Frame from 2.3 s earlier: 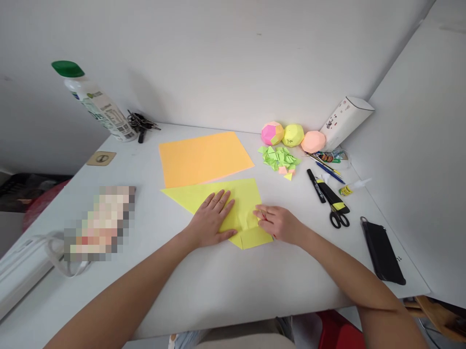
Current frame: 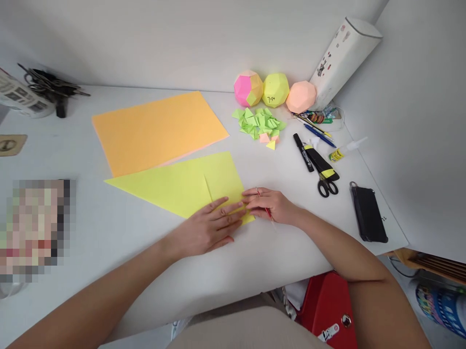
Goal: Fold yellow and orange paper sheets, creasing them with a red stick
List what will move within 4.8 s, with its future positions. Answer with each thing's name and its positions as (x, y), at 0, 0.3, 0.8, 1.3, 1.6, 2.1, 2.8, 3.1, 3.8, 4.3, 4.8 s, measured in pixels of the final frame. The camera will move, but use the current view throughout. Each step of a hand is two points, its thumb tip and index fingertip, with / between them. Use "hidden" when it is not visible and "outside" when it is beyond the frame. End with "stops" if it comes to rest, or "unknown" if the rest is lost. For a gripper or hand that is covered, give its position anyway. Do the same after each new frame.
left hand: (233, 237)/(245, 222) (234, 239)/(244, 224) (234, 239)/(250, 221) (234, 240)/(250, 220) (235, 240)/(249, 221) (234, 241)/(248, 221) (229, 235)/(238, 224) (225, 227)/(234, 227) (222, 228)/(232, 226) stops
right hand: (250, 212)/(247, 210) (255, 208)/(253, 210) (257, 204)/(254, 207) (254, 208)/(250, 208) stops

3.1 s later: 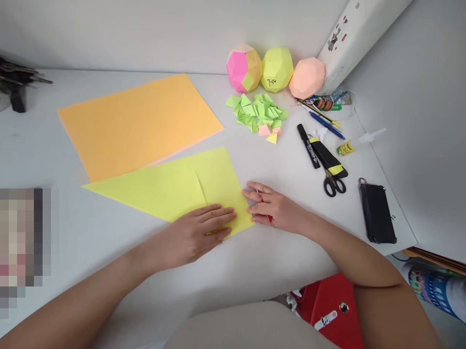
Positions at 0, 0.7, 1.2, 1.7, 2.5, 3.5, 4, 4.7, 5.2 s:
left hand: (222, 237)/(233, 235) (219, 238)/(230, 234) (216, 239)/(229, 235) (217, 239)/(229, 234) (228, 226)/(247, 222) (228, 226)/(250, 223) (210, 244)/(230, 236) (212, 248)/(225, 235) (210, 246)/(226, 236)

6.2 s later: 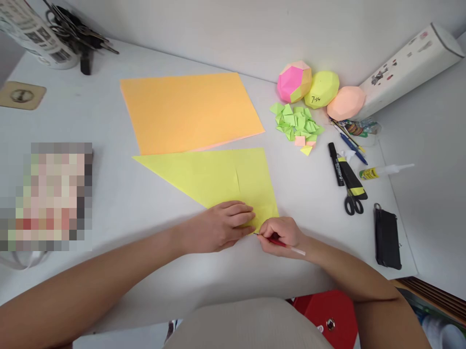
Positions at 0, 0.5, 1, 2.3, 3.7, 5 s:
small yellow paper square: (264, 213) (264, 213) (264, 213) (262, 216) (302, 195) (307, 201)
thin red stick: (280, 243) (280, 243) (279, 242) (273, 224) (321, 195) hidden
left hand: (243, 236)/(255, 232) (243, 236)/(255, 232) (243, 236)/(254, 232) (242, 236)/(255, 232) (200, 196)/(208, 189) (195, 199)/(204, 190)
right hand: (261, 237)/(269, 243) (261, 235)/(272, 241) (262, 235)/(272, 241) (269, 219)/(279, 220) (309, 196)/(306, 195) unknown

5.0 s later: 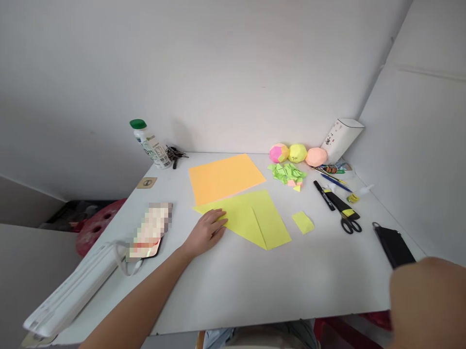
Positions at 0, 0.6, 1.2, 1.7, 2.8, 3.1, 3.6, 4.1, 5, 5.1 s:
large yellow paper sheet: (248, 216) (248, 216) (248, 216) (248, 216) (254, 226) (253, 224) (244, 241) (251, 242) (259, 253) (260, 254)
thin red stick: hidden hidden hidden hidden (278, 244) (277, 240) (283, 242) (308, 233) (318, 220) (320, 219)
smartphone: (151, 230) (151, 230) (156, 219) (147, 203) (137, 210) stops
left hand: (222, 227)/(227, 221) (172, 220)/(136, 203) (164, 225)/(139, 209) (156, 209)/(132, 197) (251, 219)/(247, 202) (240, 214)/(238, 209) (207, 247)/(214, 251) (250, 256)/(254, 229) (259, 268)/(262, 237) (260, 269)/(262, 237)

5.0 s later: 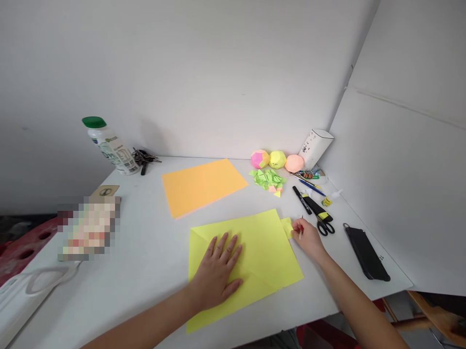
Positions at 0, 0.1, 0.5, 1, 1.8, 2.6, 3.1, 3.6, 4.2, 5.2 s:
large yellow paper sheet: (242, 264) (242, 264) (277, 282) stops
small yellow paper square: (287, 227) (288, 226) (262, 229) (231, 245) (230, 247) (231, 249) (230, 251) (230, 252) (230, 250) (228, 248)
thin red stick: (299, 225) (300, 224) (280, 219) (250, 239) (246, 246) (244, 252) (243, 251) stops
left hand: (242, 280)/(244, 246) (242, 281)/(245, 247) (275, 301)/(271, 261) (242, 280)/(241, 258) (247, 319)/(238, 265) (245, 296)/(234, 257) (243, 295)/(232, 257) (245, 300)/(230, 259) (246, 296)/(229, 258) (205, 256)/(222, 255)
right hand: (294, 231)/(295, 230) (297, 230)/(299, 229) (274, 225)/(277, 225) (243, 242)/(241, 244) (243, 249)/(238, 250) (242, 256)/(234, 255) (242, 254)/(234, 255) stops

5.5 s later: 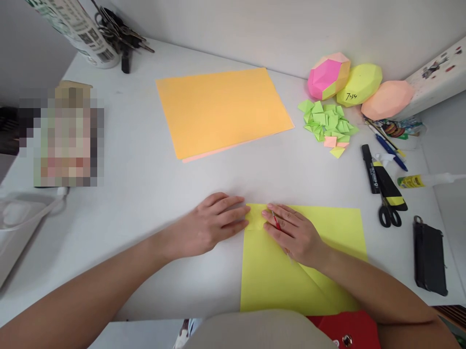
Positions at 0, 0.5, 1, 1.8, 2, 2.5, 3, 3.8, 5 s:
small yellow paper square: (256, 216) (255, 217) (255, 216) (256, 217) (256, 217) (260, 217) (268, 220) stops
thin red stick: (278, 225) (278, 225) (278, 224) (278, 225) (277, 225) (281, 227) (311, 197) (303, 218) (303, 216)
left hand: (227, 222)/(248, 224) (226, 221)/(248, 225) (225, 220)/(249, 225) (234, 228)/(249, 226) (241, 228)/(248, 226) (252, 228)/(257, 228) (240, 233)/(257, 230) (241, 236)/(251, 233) (242, 237)/(252, 233)
right hand: (272, 230)/(264, 229) (271, 230)/(264, 229) (271, 229)/(264, 230) (271, 229)/(263, 230) (272, 229)/(263, 230) (275, 227)/(265, 229) (304, 191)/(289, 200) (283, 210)/(295, 215) (283, 208)/(296, 214)

